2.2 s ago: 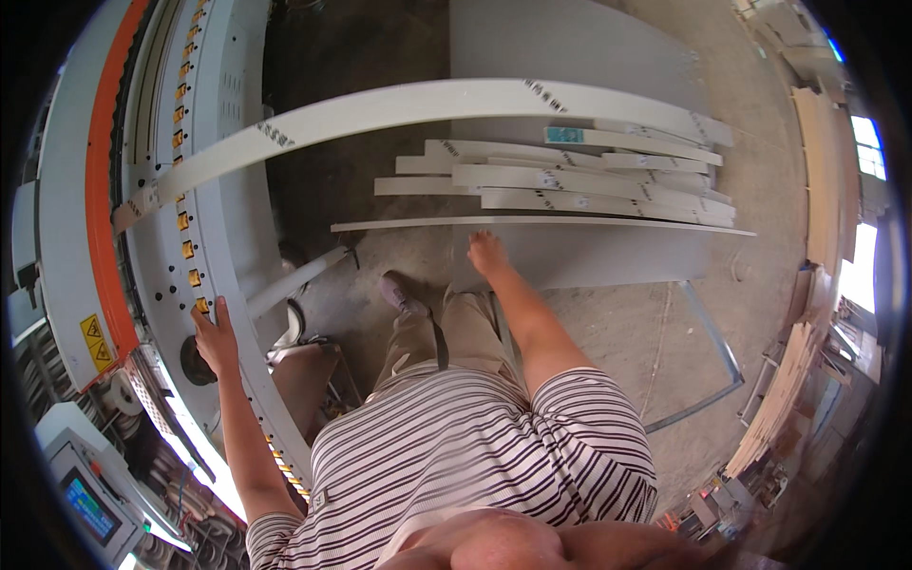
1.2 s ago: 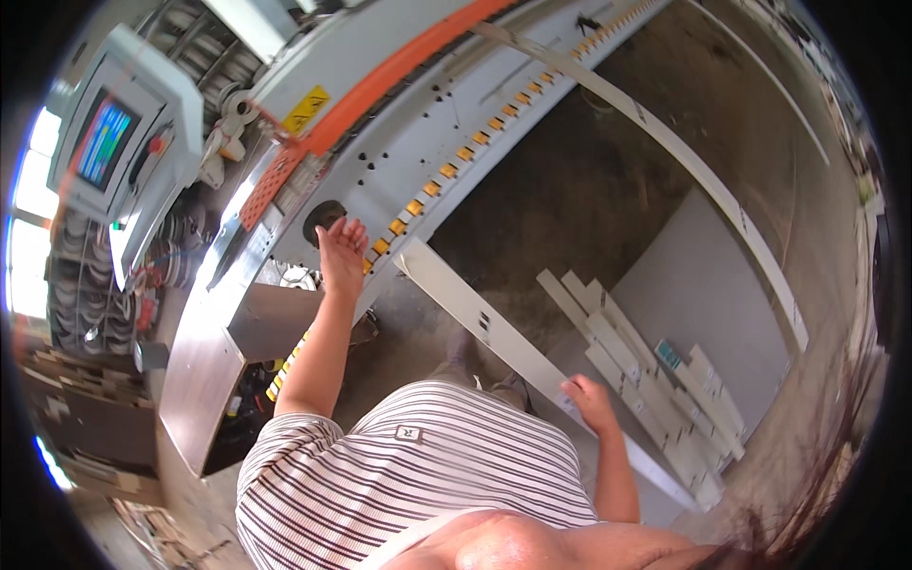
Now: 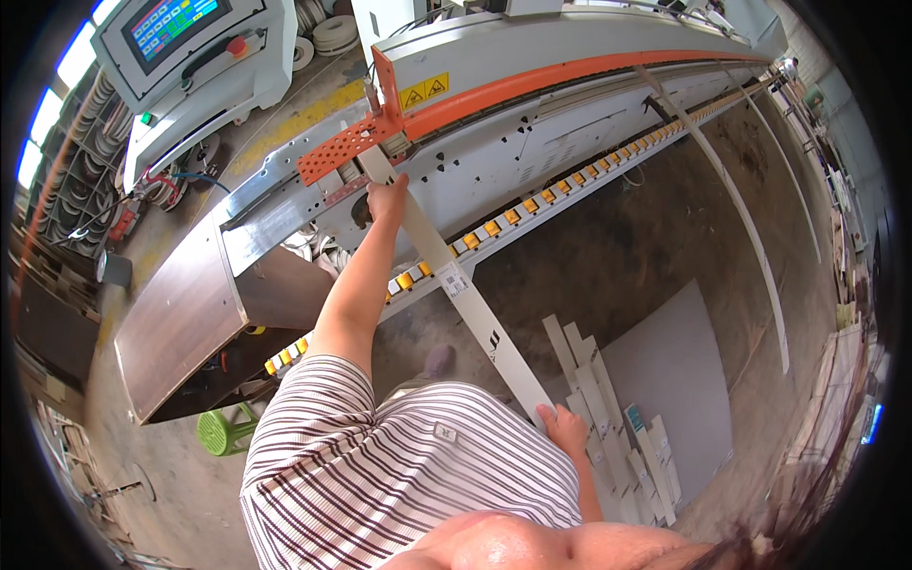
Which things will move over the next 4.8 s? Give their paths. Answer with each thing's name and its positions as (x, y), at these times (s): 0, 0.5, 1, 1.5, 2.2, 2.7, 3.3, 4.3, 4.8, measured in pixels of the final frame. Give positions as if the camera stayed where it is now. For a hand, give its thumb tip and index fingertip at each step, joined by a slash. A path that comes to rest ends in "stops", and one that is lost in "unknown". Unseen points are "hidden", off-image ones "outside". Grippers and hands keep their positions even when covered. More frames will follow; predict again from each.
long cream board strip: (509, 361) (509, 354) (531, 336) (644, 358) (730, 178) stops
long cream board strip: (609, 461) (609, 461) (609, 461) (609, 461) (635, 448) (636, 463) (639, 465) (489, 338) (478, 341)
left hand: (406, 178)/(382, 187) (403, 173)/(383, 182) (420, 165)/(400, 174) (447, 150)/(446, 170) (454, 203)/(437, 197) (451, 199)/(435, 193) (516, 332)/(514, 323) (384, 187)/(357, 204) (373, 184)/(361, 194)
right hand: (539, 406)/(556, 421) (536, 399)/(549, 418) (557, 386)/(564, 402) (577, 360)/(589, 352) (566, 395)/(572, 389) (550, 402)/(556, 394) (505, 356)/(533, 330) (505, 383)/(526, 360) (490, 379)/(512, 356)

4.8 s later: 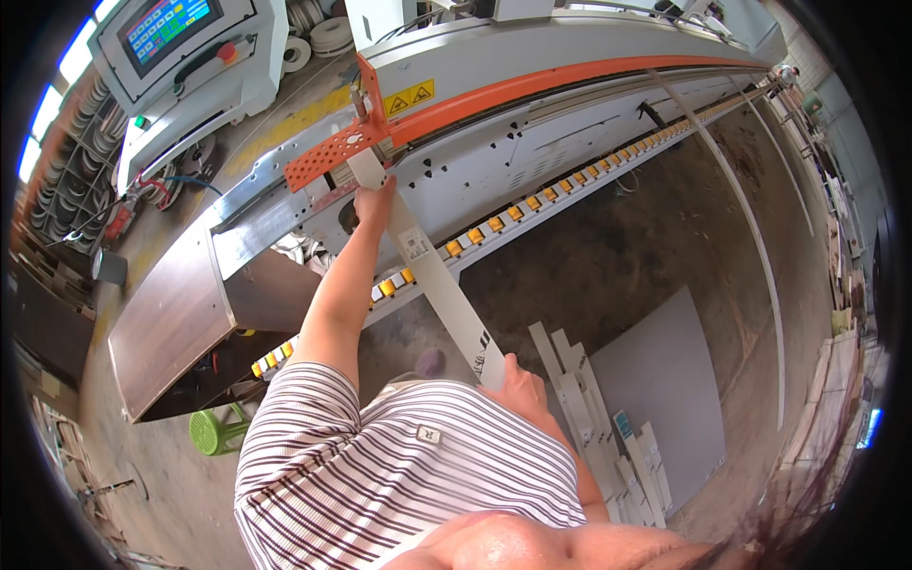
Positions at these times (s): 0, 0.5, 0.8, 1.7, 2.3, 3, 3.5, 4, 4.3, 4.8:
long cream board strip: (477, 349) (489, 331) (524, 320) (721, 219) stops
long cream board strip: hidden hidden hidden (598, 464) (562, 501) (550, 448) (490, 366) (474, 349) (471, 349) (490, 341)
left hand: (393, 179)/(379, 188) (406, 171)/(392, 179) (440, 152)/(420, 148) (448, 216)/(425, 185) (553, 304)/(549, 279) (482, 274)/(485, 269) (384, 207)/(377, 218) (396, 196)/(372, 203) (393, 196)/(370, 203) (410, 189)/(385, 196)
right hand: (485, 388)/(510, 368) (498, 379)/(524, 355) (531, 355)/(554, 325) (564, 398)/(571, 392) (494, 413)/(499, 412) (517, 365)/(514, 359) (526, 407)/(534, 419) (489, 358)/(501, 373) (489, 358)/(499, 375) (509, 344)/(515, 361)

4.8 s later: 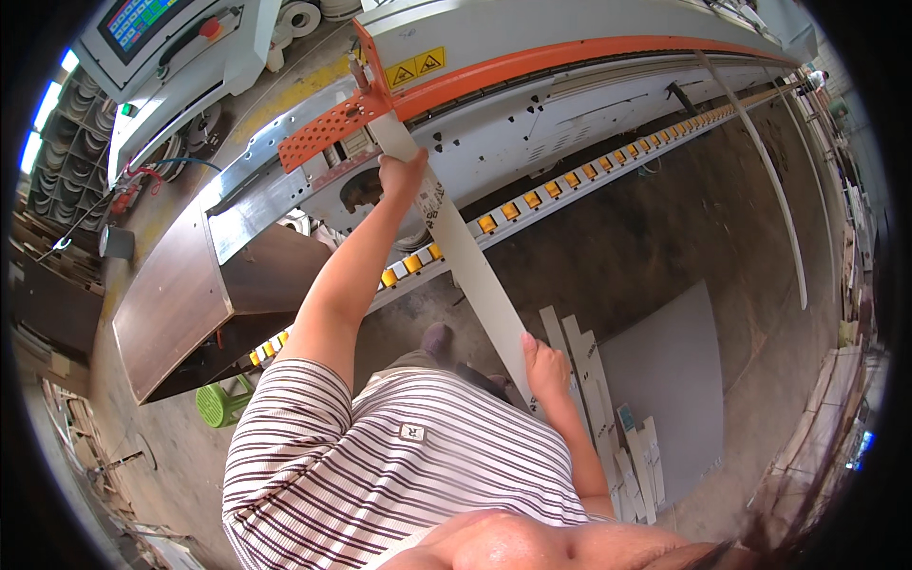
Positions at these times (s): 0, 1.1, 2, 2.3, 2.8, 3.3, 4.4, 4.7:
long cream board strip: (506, 328) (797, 193) stops
long cream board strip: hidden (621, 471) (599, 468) (595, 480) (554, 457) (539, 477) (464, 396) (459, 381)
long cream board strip: (578, 420) (578, 420) (548, 432) (522, 440) (481, 371) (451, 374) stops
left hand: (427, 152)/(400, 158) (472, 197)/(458, 165) (467, 195)/(456, 161) (460, 194)/(451, 174) (400, 233)/(402, 222) (397, 262)/(383, 243) (415, 163)/(382, 167) (409, 154)/(379, 158)
right hand: (527, 336)/(532, 352) (581, 396)/(587, 392) (547, 401)/(551, 397) (517, 427)/(531, 417) (487, 389)/(505, 376) (480, 363)/(505, 345) (498, 359)/(512, 372) (491, 349)/(505, 363)

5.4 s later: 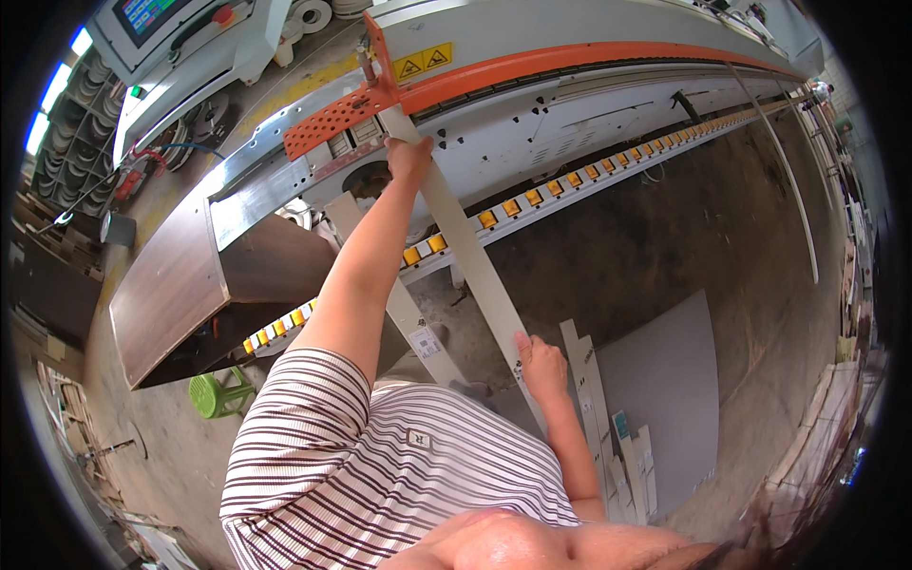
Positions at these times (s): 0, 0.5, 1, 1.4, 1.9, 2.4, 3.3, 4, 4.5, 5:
long cream board strip: (506, 325) (633, 380) stops
long cream board strip: (449, 376) (449, 376) (477, 385) (479, 378) (482, 378) (521, 332) (779, 174) stops
long cream board strip: (604, 420) (604, 420) (604, 420) (604, 420) (604, 420) (604, 420) (604, 420) (595, 417) (566, 436) (452, 379)
long cream board strip: (593, 418) (593, 418) (593, 418) (593, 418) (593, 418) (593, 418) (593, 418) (582, 418) (539, 439) (430, 377)
left hand: (430, 141)/(396, 141) (427, 155)/(403, 126) (399, 181)/(362, 183) (405, 156)/(376, 158) (403, 152)/(374, 152) (436, 137)/(408, 136) (419, 211)/(411, 176) (389, 200)/(393, 158) (421, 217)/(422, 178) (345, 274)/(344, 253)
right hand: (520, 334)/(529, 351) (530, 395)/(541, 384) (518, 433)/(526, 439) (511, 389)/(520, 404) (514, 384)/(522, 401) (552, 363)/(553, 380) (525, 434)/(535, 428) (554, 387)/(572, 371) (513, 429)/(540, 405) (420, 375)/(450, 337)

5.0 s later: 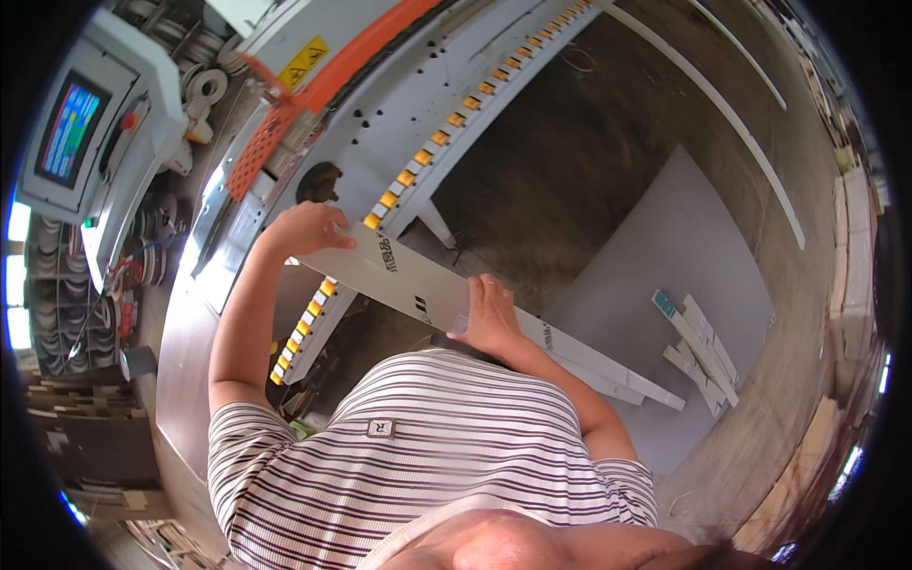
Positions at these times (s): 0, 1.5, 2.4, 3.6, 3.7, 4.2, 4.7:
long cream board strip: (484, 311) (466, 284) (510, 220) (645, 155) stops
long cream board strip: (463, 322) (431, 318) (431, 318) (484, 294) (485, 292) (484, 281) (502, 303)
left hand: (348, 245)/(343, 227) (337, 145)/(313, 162) (362, 107)/(337, 120) (344, 159)/(319, 176) (344, 151)/(320, 169) (330, 143)/(309, 161) (314, 152)/(310, 159)
right hand: (454, 328)/(472, 279) (492, 283)/(515, 295) (531, 226)/(546, 243) (521, 308)/(538, 319) (509, 302)/(528, 314) (494, 282)/(517, 297) (485, 280)/(501, 296)

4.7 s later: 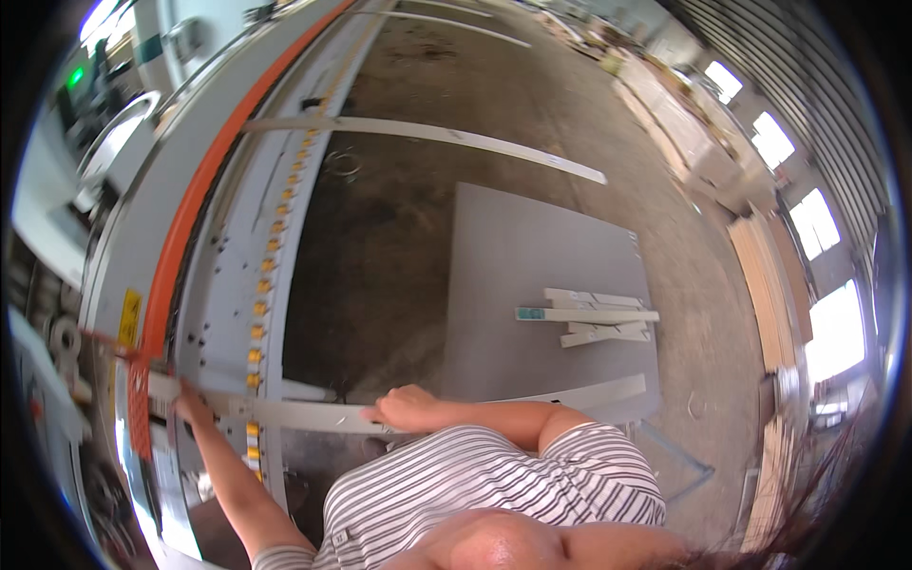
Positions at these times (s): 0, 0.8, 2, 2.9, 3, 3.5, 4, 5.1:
long cream board strip: (399, 419) (443, 342) (433, 80) stops
cream strip with teal label: (589, 315) (589, 315) (589, 315) (589, 315) (589, 315) (596, 330) (601, 331) (510, 342)
left hand: (183, 373)/(182, 381) (186, 292)/(193, 312) (266, 339)/(243, 329) (245, 337)/(218, 325) (230, 341)/(204, 330) (196, 353)/(167, 347) (199, 348)/(177, 342) (347, 345)/(340, 339)
right hand: (370, 413)/(392, 415) (366, 333)/(387, 337) (480, 517)/(488, 511) (532, 497)/(536, 494) (532, 457)/(538, 454) (532, 363)/(531, 352) (529, 370)/(530, 363) (371, 341)/(373, 340)

